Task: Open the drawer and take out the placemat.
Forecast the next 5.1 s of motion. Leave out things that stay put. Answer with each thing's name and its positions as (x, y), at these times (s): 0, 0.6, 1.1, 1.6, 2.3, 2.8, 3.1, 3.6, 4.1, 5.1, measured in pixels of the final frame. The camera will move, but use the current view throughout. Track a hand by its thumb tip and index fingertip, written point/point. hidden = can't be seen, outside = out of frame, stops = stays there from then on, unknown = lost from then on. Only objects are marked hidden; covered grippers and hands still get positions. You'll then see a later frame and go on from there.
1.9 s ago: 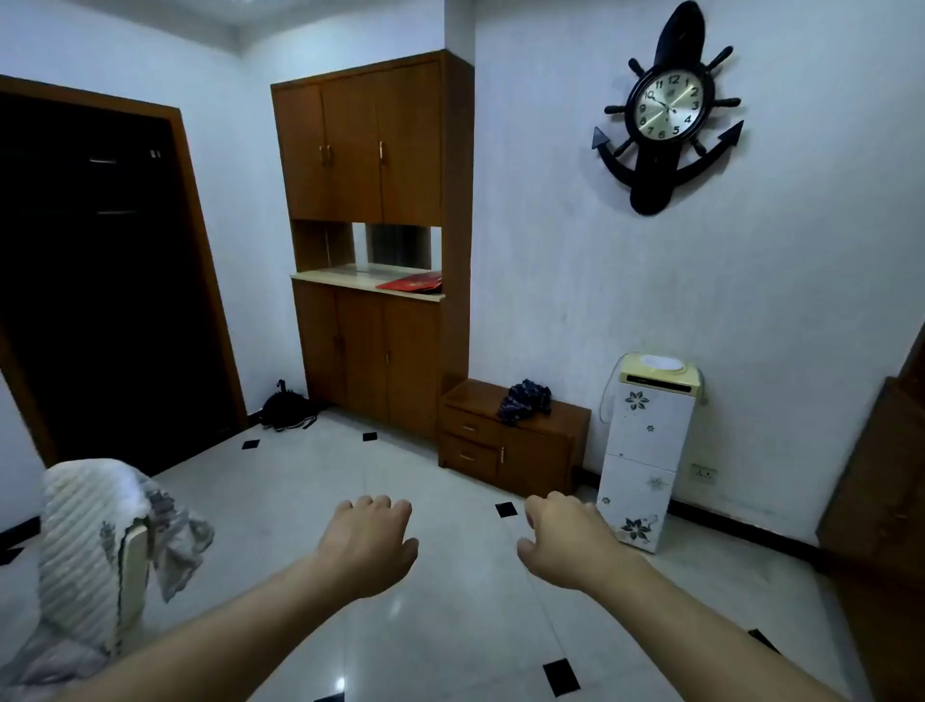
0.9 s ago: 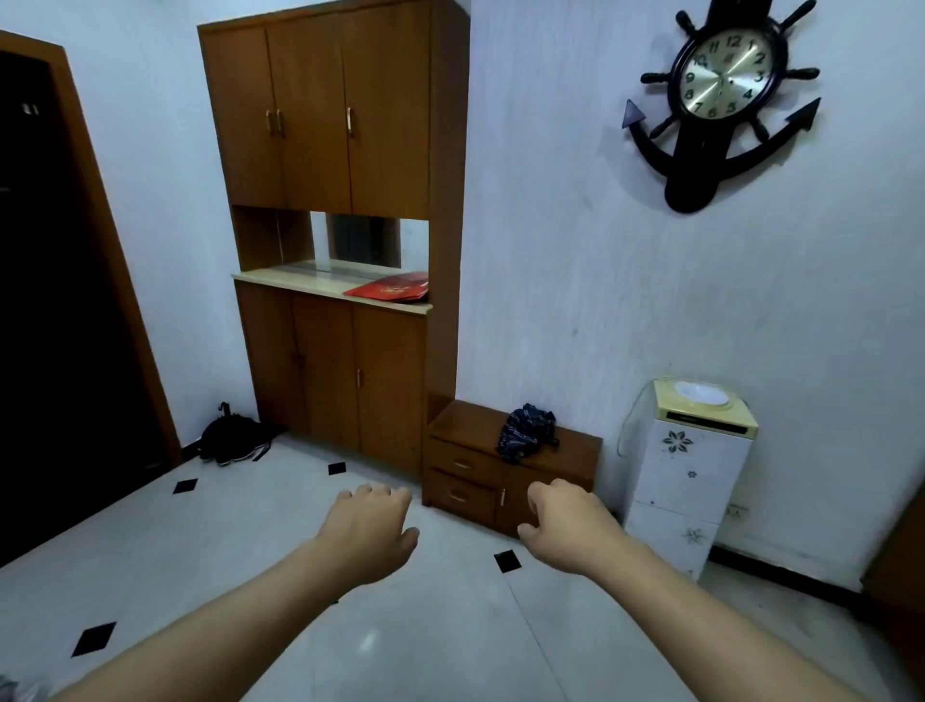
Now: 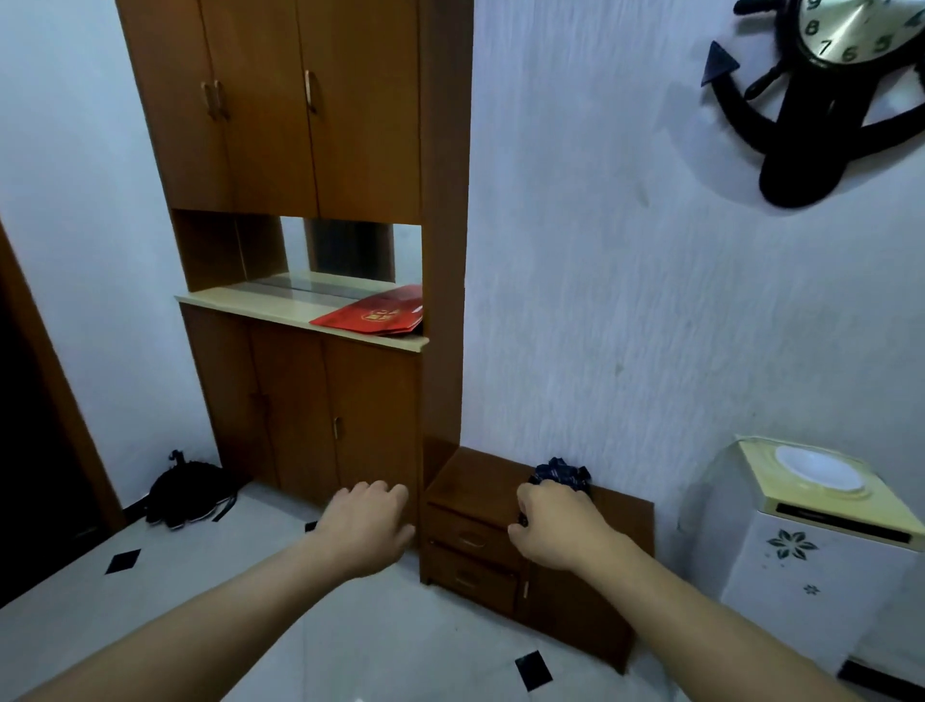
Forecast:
wooden drawer with metal handle: (471, 541) (471, 541) (471, 541) (471, 541) (471, 532) (471, 536) (457, 574) (449, 556) stops
left hand: (417, 521)/(401, 508) (423, 427)/(414, 422) (465, 420)/(459, 417) (472, 476)/(470, 470) (461, 542)/(466, 532) (457, 554)/(466, 540) (439, 588)/(449, 572) (440, 548)/(440, 552) (436, 551)/(424, 543) (436, 531)/(436, 532)
right hand: (507, 524)/(525, 520) (475, 440)/(488, 440) (497, 427)/(506, 425) (494, 474)/(499, 476) (472, 539)/(473, 532) (470, 564)/(476, 554) (447, 596)/(457, 584) (461, 566)/(458, 568) (472, 562)/(488, 574) (471, 557)/(491, 580)

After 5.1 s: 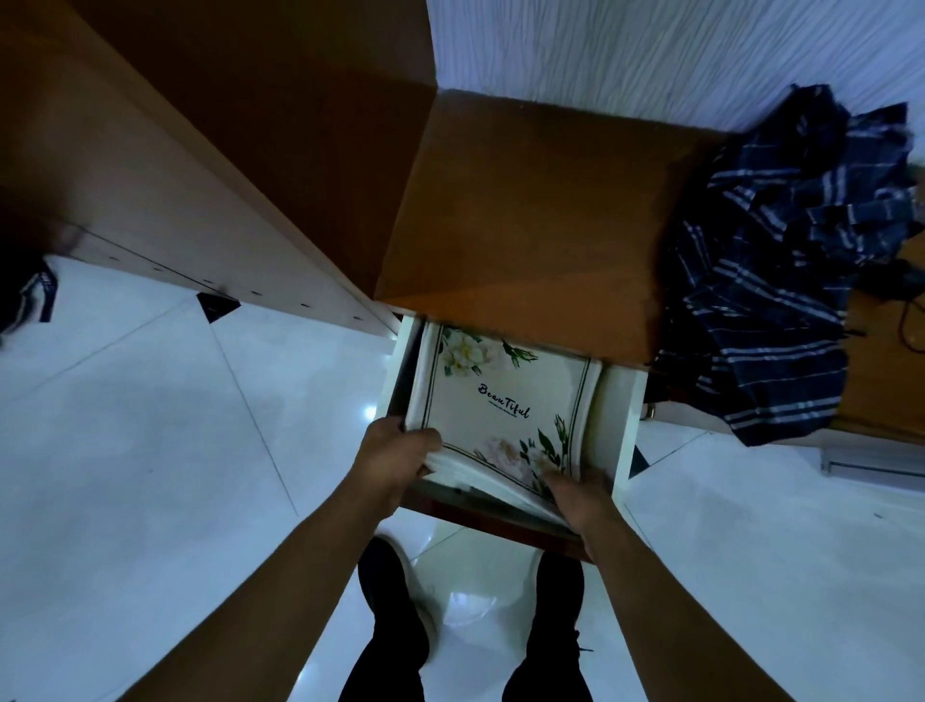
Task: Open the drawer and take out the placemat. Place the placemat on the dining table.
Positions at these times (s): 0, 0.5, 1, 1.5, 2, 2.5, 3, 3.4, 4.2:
white placemat with corner flowers: (503, 410) (487, 459) (500, 480) (547, 602) hidden hidden hidden hidden hidden
left hand: (437, 441)/(437, 437) (384, 498)/(394, 487) (379, 477)/(374, 512) outside unknown
right hand: (537, 454)/(583, 465) (555, 496)/(559, 510) (601, 511)/(610, 548) outside unknown

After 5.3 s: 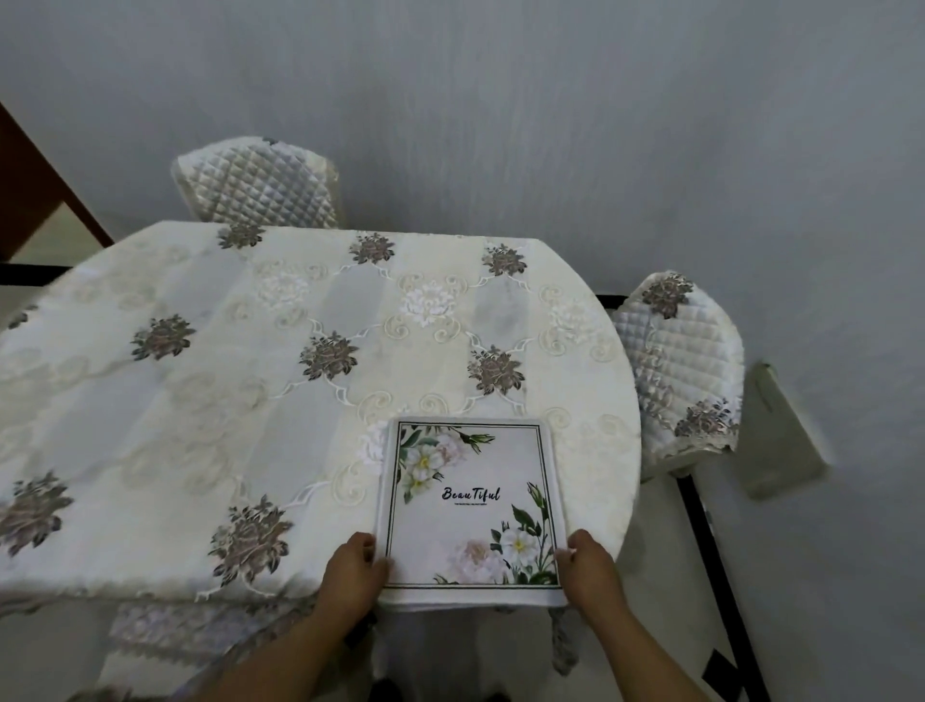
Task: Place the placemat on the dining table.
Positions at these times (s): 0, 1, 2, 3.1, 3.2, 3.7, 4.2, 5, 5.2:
white placemat with corner flowers: (470, 502) (436, 501) (105, 497) (160, 442) (171, 444) (179, 446) (193, 449) (206, 447) (212, 453)
left hand: (384, 560)/(377, 558) (324, 531)/(320, 543) outside (12, 473)/(8, 484) (32, 470)/(27, 484) (65, 481)/(73, 460) (124, 474)/(133, 441) (167, 411)/(171, 381) (181, 392)/(187, 366)
right hand: (562, 551)/(571, 560) (534, 541)/(539, 568) (191, 537)/(204, 561) (213, 462)/(213, 482) (221, 466)/(222, 486) (179, 474)/(214, 458) (129, 475)/(161, 442) (163, 417)/(182, 387) (183, 403)/(196, 373)

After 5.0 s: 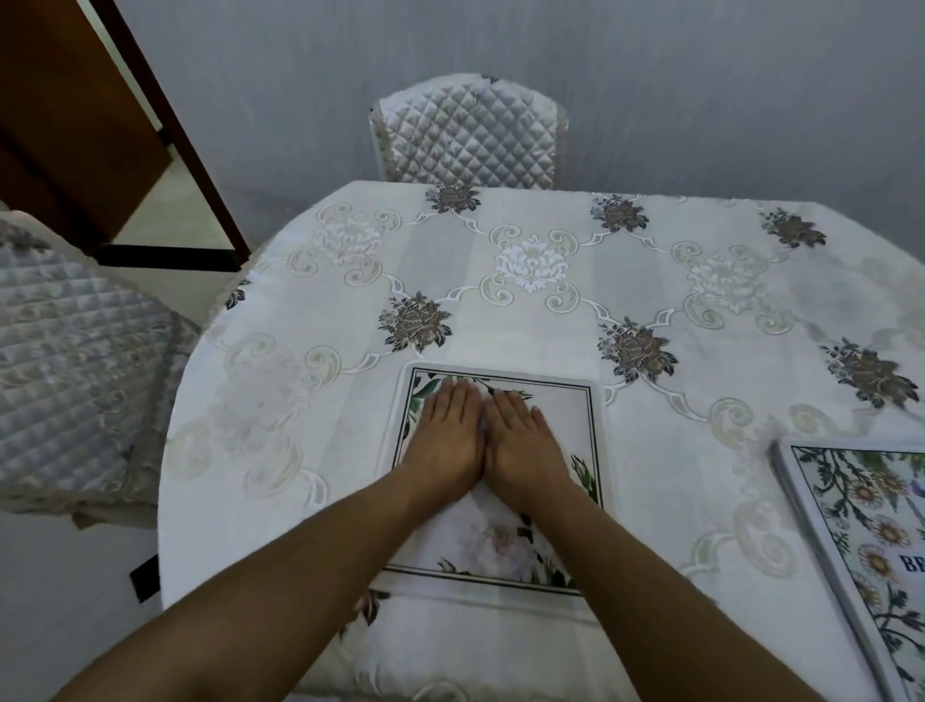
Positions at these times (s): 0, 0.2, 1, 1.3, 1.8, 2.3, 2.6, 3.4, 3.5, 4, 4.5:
wildflower placemat with BEAUTIFUL lettering: (879, 550) (879, 550) (879, 550) (879, 550) (879, 550) (879, 550) (879, 550) (879, 550) (888, 563) (820, 571) (820, 578)
left hand: (481, 424)/(471, 382) (485, 397)/(476, 362) (440, 474)/(413, 420) (429, 560)/(401, 487) outside outside unknown
right hand: (485, 434)/(489, 391) (491, 413)/(493, 372) (565, 497)/(588, 450) (569, 564)/(600, 513) outside unknown

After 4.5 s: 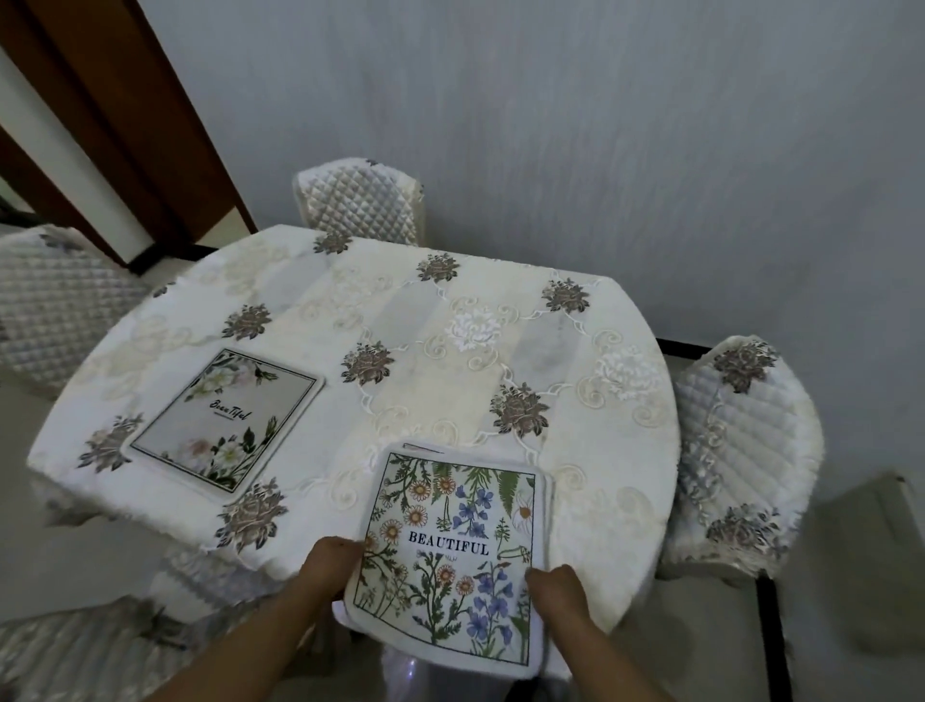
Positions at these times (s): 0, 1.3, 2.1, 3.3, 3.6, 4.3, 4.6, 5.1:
wildflower placemat with BEAUTIFUL lettering: (448, 553) (651, 379) (582, 382) (572, 408) (572, 406) (572, 411) (574, 411) (578, 400)
left hand: (370, 549)/(361, 566) (656, 460)/(657, 476) (604, 434)/(611, 439) (612, 416)/(581, 418) (615, 428)/(576, 429) (530, 383)/(495, 386) (510, 395)/(473, 407) (615, 426)/(573, 433)
right hand: (528, 578)/(531, 587) (755, 307)/(775, 319) (618, 316)/(630, 320) (611, 411)/(579, 403) (614, 378)/(584, 363) (532, 382)/(504, 371) (535, 353)/(510, 337) (626, 377)/(595, 359)

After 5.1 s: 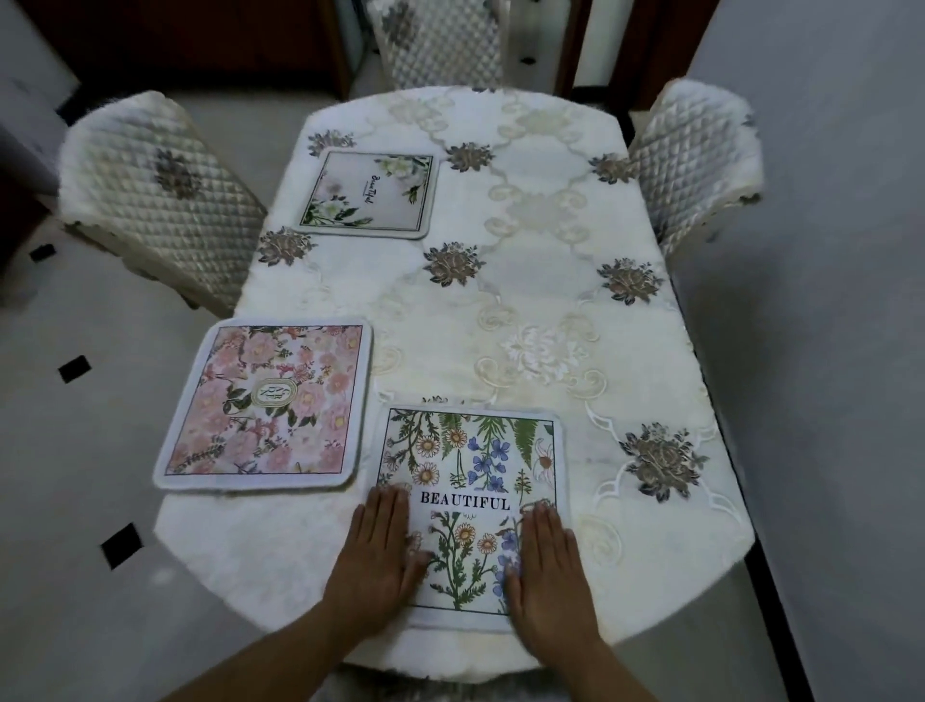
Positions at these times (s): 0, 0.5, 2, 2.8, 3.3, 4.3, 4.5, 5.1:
pink floral placemat: (272, 397) (272, 397) (272, 397) (270, 394) (229, 299) outside (13, 67) outside
left hand: (423, 558)/(398, 499) (319, 558)/(305, 541) (170, 384)/(187, 371) (245, 320)/(247, 314) (179, 215)/(167, 220) outside outside outside
right hand: (512, 571)/(534, 518) (461, 527)/(468, 513) (252, 456)/(272, 449) (231, 461)/(231, 476) (242, 360)/(209, 376) (6, 60)/(10, 82) (42, 47)/(39, 63) outside

